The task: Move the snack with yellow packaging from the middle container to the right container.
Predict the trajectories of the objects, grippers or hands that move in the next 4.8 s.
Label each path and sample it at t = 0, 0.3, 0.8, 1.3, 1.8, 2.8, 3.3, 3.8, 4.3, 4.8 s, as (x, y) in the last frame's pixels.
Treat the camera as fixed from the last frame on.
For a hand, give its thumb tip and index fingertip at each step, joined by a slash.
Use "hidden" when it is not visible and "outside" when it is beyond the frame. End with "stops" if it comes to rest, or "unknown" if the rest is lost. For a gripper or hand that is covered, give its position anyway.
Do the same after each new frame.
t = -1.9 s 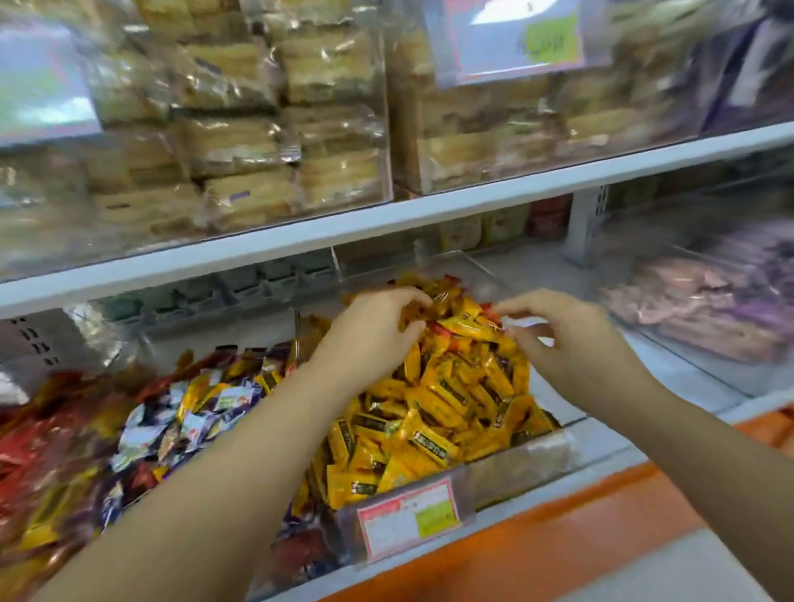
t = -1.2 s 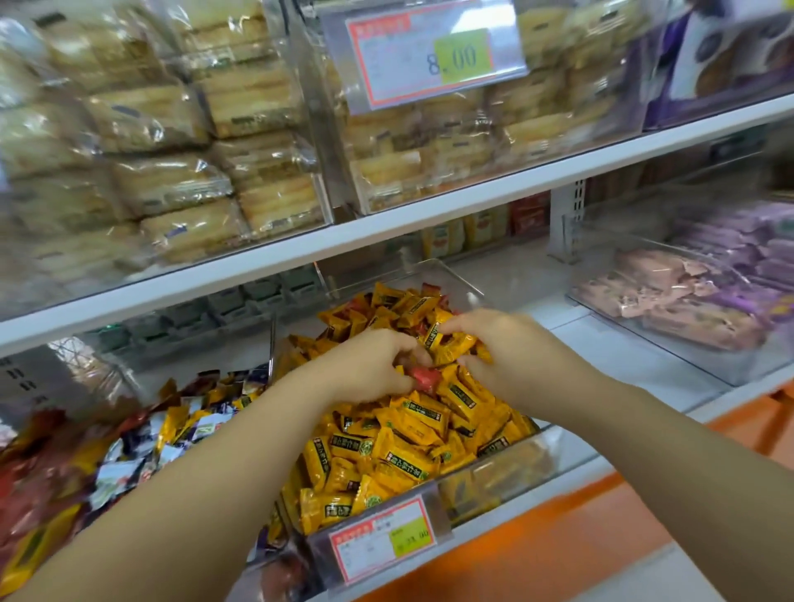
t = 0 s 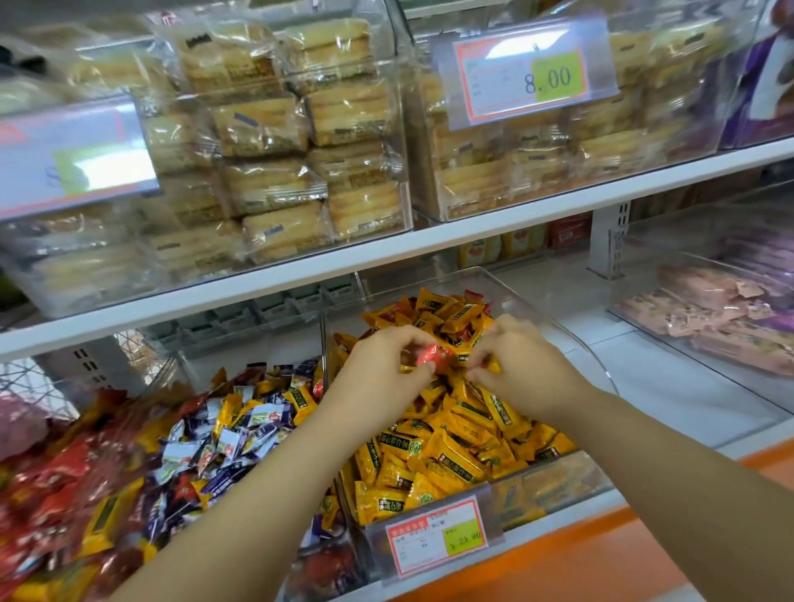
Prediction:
red wrapped candy: (431, 356) (437, 351) (438, 339) (376, 331) (377, 331) hidden hidden hidden hidden hidden
red wrapped candy: hidden (463, 357) (462, 350) (399, 333) (401, 334) hidden hidden hidden hidden hidden
red wrapped candy: (509, 331) (509, 331) (509, 331) (509, 331) (507, 330) (33, 426) hidden hidden hidden hidden
left hand: (437, 358)/(449, 345) (452, 351)/(460, 340) (463, 348)/(466, 327) (398, 338)/(397, 299) (398, 338)/(401, 302) outside (184, 409)/(198, 367) (340, 369)/(348, 341) (337, 365)/(345, 336) (336, 369)/(343, 344)
right hand: (461, 366)/(462, 367) (455, 338)/(448, 331) (504, 322)/(499, 315) (509, 332)/(481, 306) (505, 337)/(500, 330) (33, 440)/(13, 408) (219, 410)/(195, 393) (379, 347)/(382, 301) (379, 365)/(372, 349) (419, 380)/(409, 381)

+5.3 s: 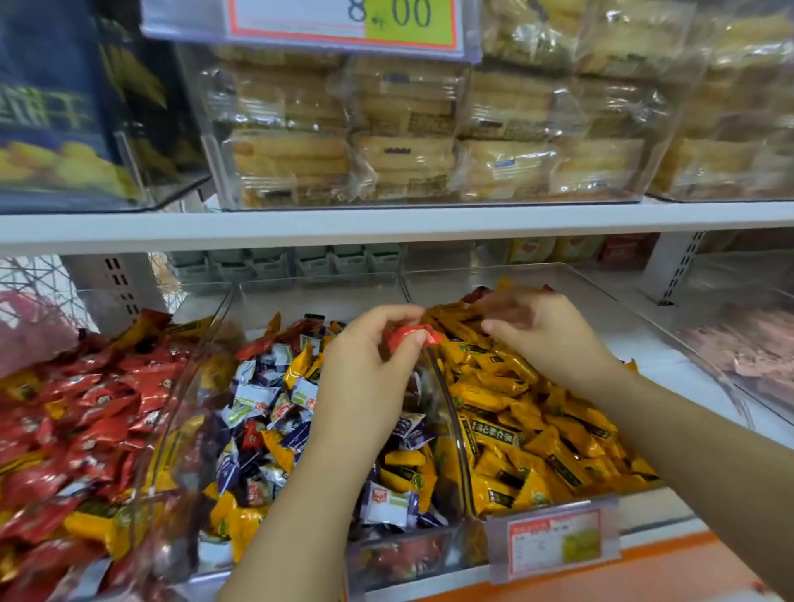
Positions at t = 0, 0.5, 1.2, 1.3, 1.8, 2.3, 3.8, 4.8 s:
red wrapped candy: (413, 335) (402, 332) (404, 333) (397, 336) (57, 366) hidden hidden hidden
red wrapped candy: (476, 295) (486, 299) (500, 292) (493, 313) (156, 337) hidden hidden hidden
left hand: (425, 328)/(434, 306) (413, 323)/(422, 307) (415, 321)/(421, 302) (414, 322)/(421, 303) (76, 348)/(90, 320) (258, 339)/(269, 304) (428, 332)/(446, 313) (431, 335)/(453, 318)
right hand: (481, 321)/(470, 304) (492, 309)/(473, 278) (490, 300)/(482, 286) (476, 324)/(470, 309) (139, 354)/(125, 328) (307, 358)/(284, 337) (559, 385)/(533, 380) (476, 390)/(457, 394)

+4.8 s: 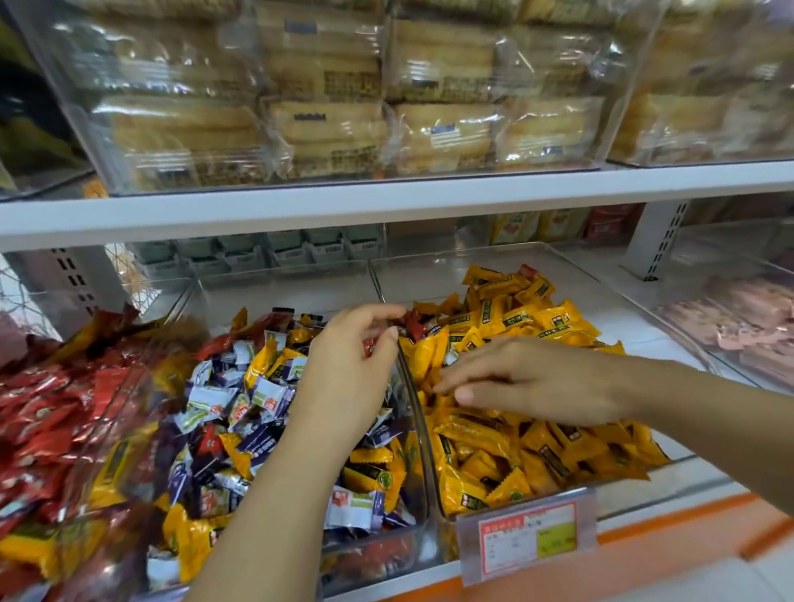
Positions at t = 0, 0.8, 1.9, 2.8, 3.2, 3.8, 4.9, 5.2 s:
red wrapped candy: (413, 324) (413, 324) (413, 324) (407, 315) (406, 307) (50, 454) hidden outside
purple and white wrapped candy: hidden (430, 331) (424, 332) hidden hidden (305, 366) (196, 392) hidden
left hand: (397, 324)/(417, 305) (395, 323)/(415, 301) (396, 324)/(416, 301) (397, 327)/(416, 301) (393, 326)/(411, 302) (284, 327)/(289, 293) (161, 334)/(157, 318) (17, 364)/(10, 348)
right hand: (444, 380)/(427, 384) (431, 375)/(394, 371) (423, 357)/(394, 306) (403, 335)/(389, 329) (419, 316)/(403, 302) (307, 369)/(271, 354) (190, 403)/(109, 312) (180, 395)/(130, 283)

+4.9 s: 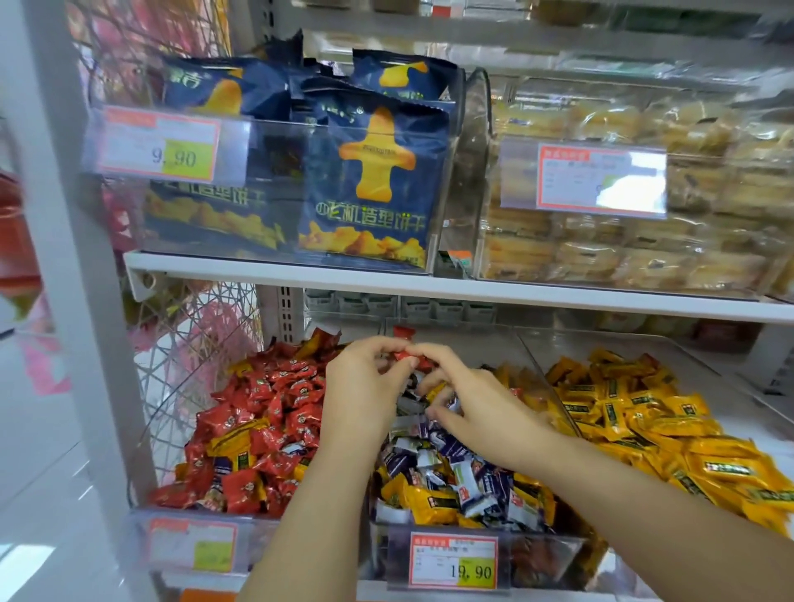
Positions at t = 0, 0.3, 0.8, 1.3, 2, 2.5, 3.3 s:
red wrapped candy: (412, 360) (316, 361) hidden hidden hidden hidden hidden
left hand: (411, 353)/(409, 342) (325, 354)/(318, 344) (463, 359)/(474, 341) (543, 379)/(565, 369) (537, 379)/(562, 368) (534, 372)/(558, 360) (502, 356)/(522, 345)
right hand: (420, 402)/(400, 333) (416, 396)/(408, 318) (493, 401)/(481, 332) (625, 394)/(615, 356) (533, 402)/(515, 374) (563, 365)/(549, 359) (525, 392)/(514, 364)

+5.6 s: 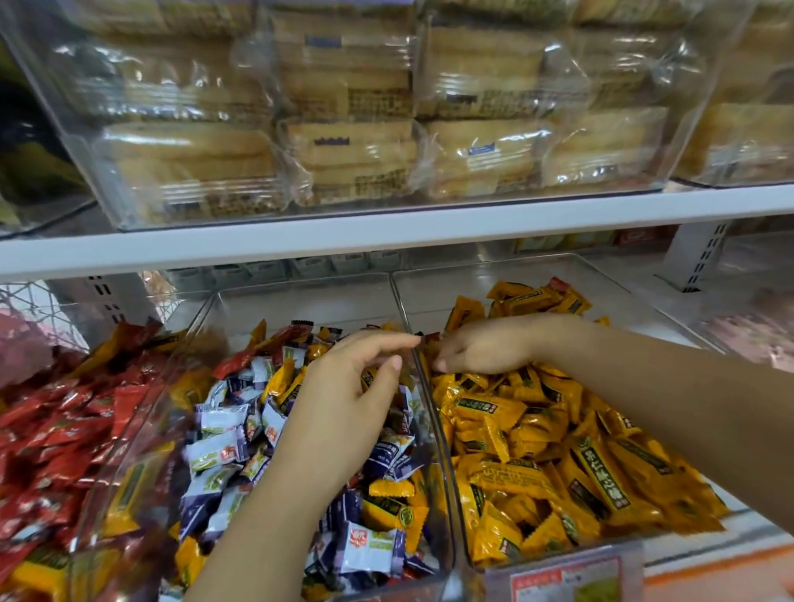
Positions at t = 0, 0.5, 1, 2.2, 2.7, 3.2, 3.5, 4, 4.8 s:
left hand: (403, 355)/(434, 334) (399, 362)/(434, 344) (401, 358)/(434, 339) (356, 328)/(382, 316) (391, 345)/(420, 331) (400, 354)/(434, 339) (399, 354)/(430, 340) (395, 350)/(424, 340) (397, 354)/(423, 340)

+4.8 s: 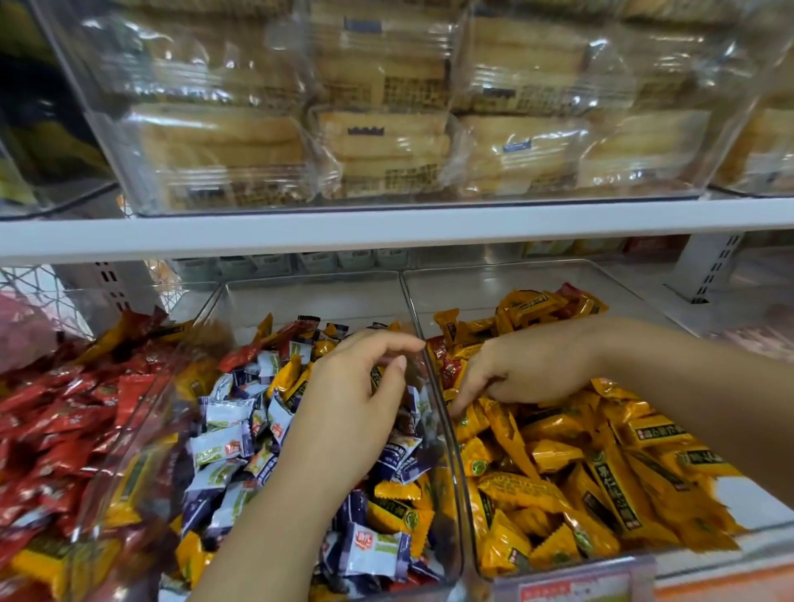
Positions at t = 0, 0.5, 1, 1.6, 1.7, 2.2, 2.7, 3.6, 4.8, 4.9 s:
red wrapped candy: (445, 362) (445, 362) hidden hidden hidden (464, 321) (416, 325) (407, 321) (398, 326) (404, 330)
yellow snack packet: hidden hidden hidden hidden hidden hidden hidden (447, 367) (459, 354) (488, 348)
left hand: (407, 354)/(435, 341) (411, 354)/(441, 342) (410, 355)/(438, 342) (411, 356)/(439, 341) (409, 357)/(439, 343) (407, 357)/(437, 344) (417, 321)/(422, 284) (395, 326)/(401, 304) stops
right hand: (483, 386)/(442, 409) (450, 344)/(434, 332) (433, 385)/(420, 339) (435, 381)/(427, 364) (429, 380)/(436, 367) (454, 335)/(447, 318) (403, 343)/(383, 308) (434, 320)/(416, 324) (461, 340)/(452, 324) (491, 332)/(484, 315)

